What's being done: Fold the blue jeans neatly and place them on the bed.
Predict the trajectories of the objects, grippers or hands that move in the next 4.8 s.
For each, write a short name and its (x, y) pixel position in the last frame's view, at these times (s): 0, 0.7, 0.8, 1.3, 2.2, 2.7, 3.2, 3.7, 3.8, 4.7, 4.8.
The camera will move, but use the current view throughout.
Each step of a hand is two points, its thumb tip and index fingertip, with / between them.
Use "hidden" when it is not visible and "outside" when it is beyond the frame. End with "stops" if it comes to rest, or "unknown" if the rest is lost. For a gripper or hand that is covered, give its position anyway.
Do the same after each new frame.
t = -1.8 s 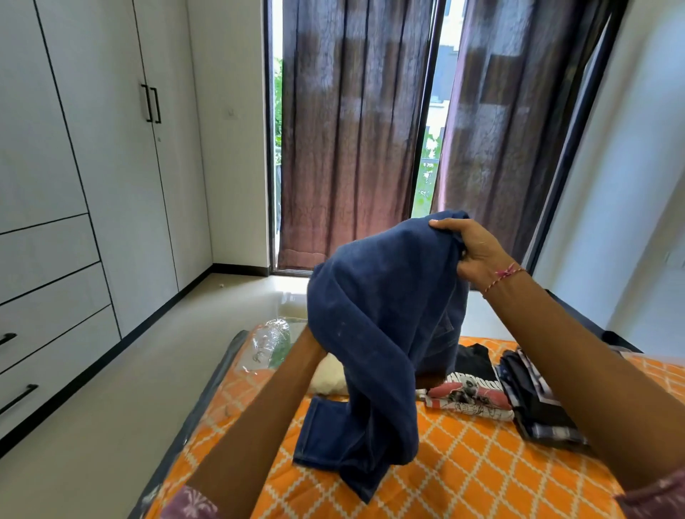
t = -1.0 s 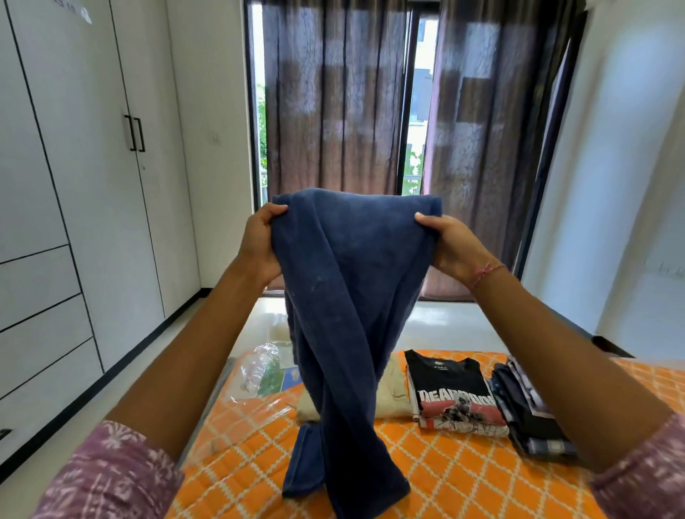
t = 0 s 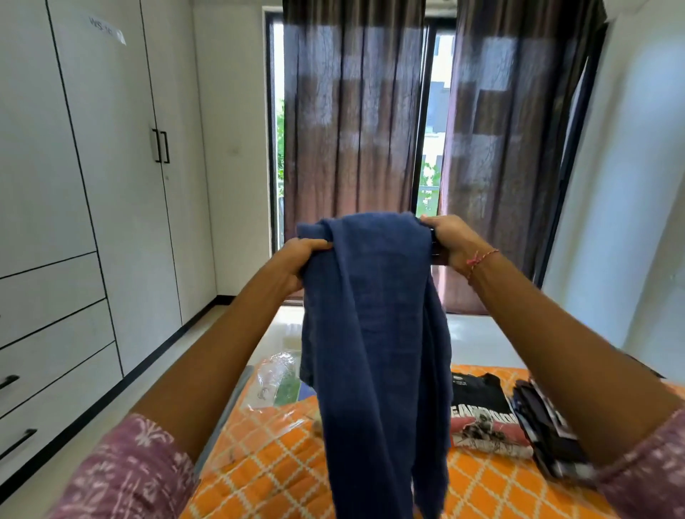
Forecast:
blue jeans: (375, 337) (353, 352) (353, 356) (378, 354) (384, 395) (380, 377) (395, 371) (379, 370) (382, 394) (323, 409) (307, 405)
left hand: (335, 239)/(335, 248) (341, 227)/(344, 231) (336, 236)/(340, 242) (324, 232)/(322, 234) (341, 281)/(345, 286) (341, 263)/(341, 250) (351, 261)/(342, 251) (404, 265)/(361, 235) (407, 269)/(371, 247) (283, 270)/(282, 276) (268, 271)/(267, 273)
right hand: (421, 212)/(413, 222) (417, 258)/(416, 267) (424, 258)/(425, 268) (435, 229)/(448, 239) (431, 268)/(427, 263) (427, 267)/(423, 268) (429, 281)/(430, 270) (400, 232)/(409, 237) (377, 235)/(388, 248) (362, 275)/(364, 279) (340, 265)/(341, 269)

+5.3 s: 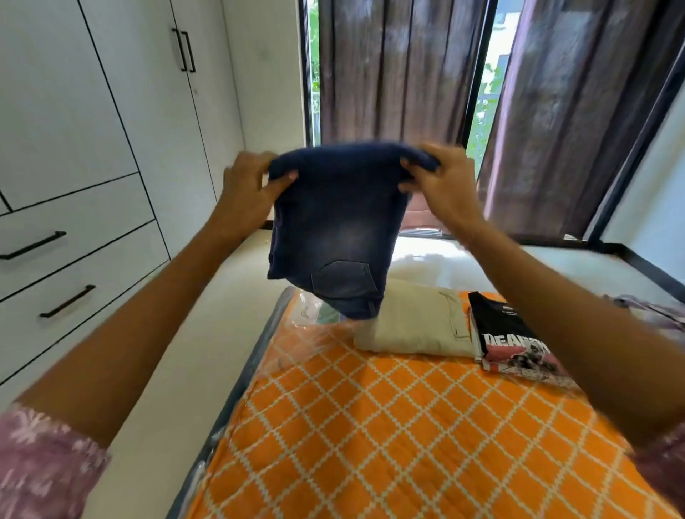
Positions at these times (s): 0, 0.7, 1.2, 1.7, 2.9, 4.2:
blue jeans: (339, 223) (350, 500) (347, 479) (335, 426) (336, 411) (340, 462)
left hand: (286, 192)/(288, 195) outside (320, 423)/(309, 423) (305, 394)/(294, 393) (313, 349)/(311, 342) outside/(358, 492)
right hand: (407, 188)/(401, 179) outside (362, 412)/(364, 414) (350, 378)/(359, 380) (339, 361)/(343, 342) outside/(368, 496)

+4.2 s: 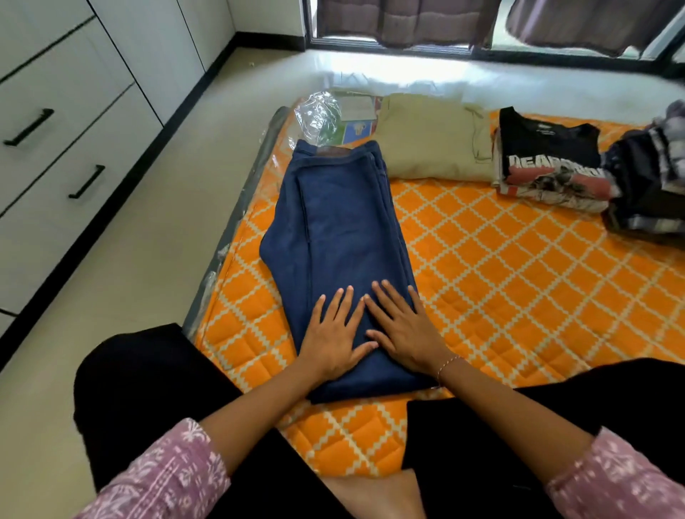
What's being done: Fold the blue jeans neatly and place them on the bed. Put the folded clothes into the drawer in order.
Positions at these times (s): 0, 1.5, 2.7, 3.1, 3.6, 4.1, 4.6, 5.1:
blue jeans: (345, 268) (343, 273) (426, 120) (430, 133) (420, 121) stops
left hand: (377, 345)/(361, 293) (302, 217)/(288, 207) (404, 110)/(391, 106) (389, 137)/(379, 100) (255, 111)/(217, 40) (100, 112)/(44, 46) outside outside
right hand: (370, 336)/(370, 296) (388, 236)/(394, 226) (474, 109)/(477, 106) (479, 138)/(493, 124) (343, 115)/(359, 71) (144, 92)/(111, 34) outside outside

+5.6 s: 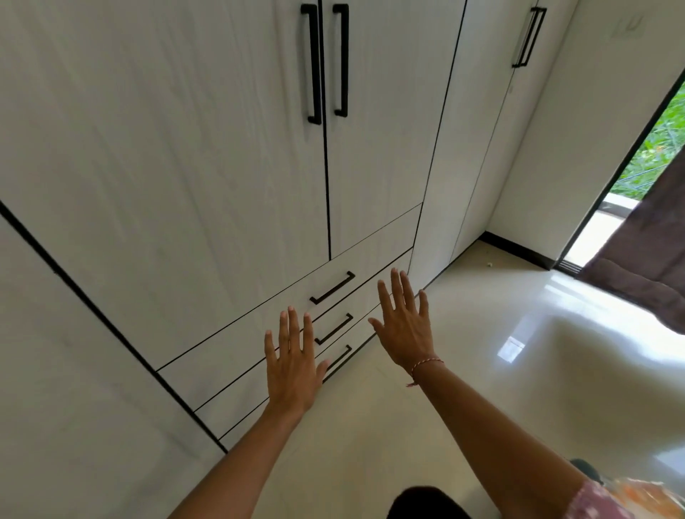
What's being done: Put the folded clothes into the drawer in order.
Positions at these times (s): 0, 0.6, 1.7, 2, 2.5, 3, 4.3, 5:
wide white drawer with black handle: (326, 291) (326, 291) (339, 293) (344, 309) (393, 346) stops
left hand: (330, 355)/(303, 310) (330, 320)/(318, 286) (356, 335)/(340, 304) (366, 368)/(367, 331) (351, 447)/(321, 402) (409, 516)/(376, 462) outside outside
right hand: (367, 315)/(383, 277) (340, 288)/(355, 264) (347, 298)/(367, 283) (379, 309)/(400, 300) (368, 399)/(382, 359) (425, 458)/(437, 413) outside outside

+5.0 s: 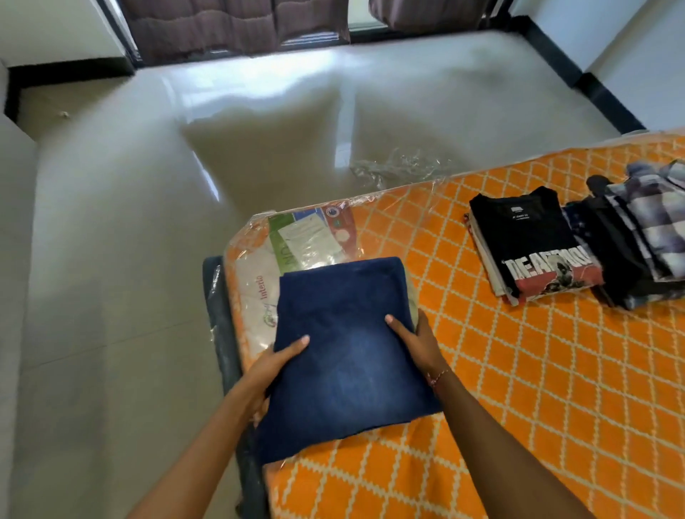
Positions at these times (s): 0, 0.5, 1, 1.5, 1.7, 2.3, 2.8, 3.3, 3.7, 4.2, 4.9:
blue jeans: (345, 353) (338, 343) (33, 337) outside outside outside outside stops
folded khaki trousers: (411, 300) hidden hidden hidden outside outside stops
T-shirt stack with black Deadpool tee: (532, 246) (532, 246) (532, 246) (532, 246) (532, 246) (532, 246) (532, 246) (532, 246) (529, 247) (457, 258) (415, 245)
left hand: (316, 336)/(311, 325) (301, 315)/(297, 314) outside unknown
right hand: (385, 315)/(400, 305) (377, 317)/(380, 332) outside/(80, 266) unknown

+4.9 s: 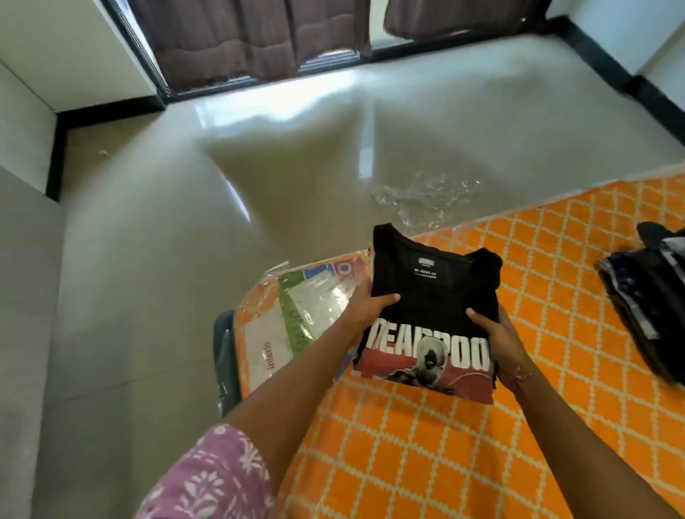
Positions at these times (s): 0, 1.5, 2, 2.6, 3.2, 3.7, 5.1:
T-shirt stack with black Deadpool tee: (431, 319) outside outside stops
shirt stack with purple plaid shirt: (653, 300) (653, 300) (653, 300) (653, 300) outside outside (106, 448)
left hand: (399, 296)/(389, 281) outside outside (301, 307)/(238, 275) outside/(629, 292) (683, 296)/(618, 300) outside
right hand: (467, 312)/(473, 294) outside outside (397, 297)/(400, 247) outside outside (141, 395)/(153, 362)

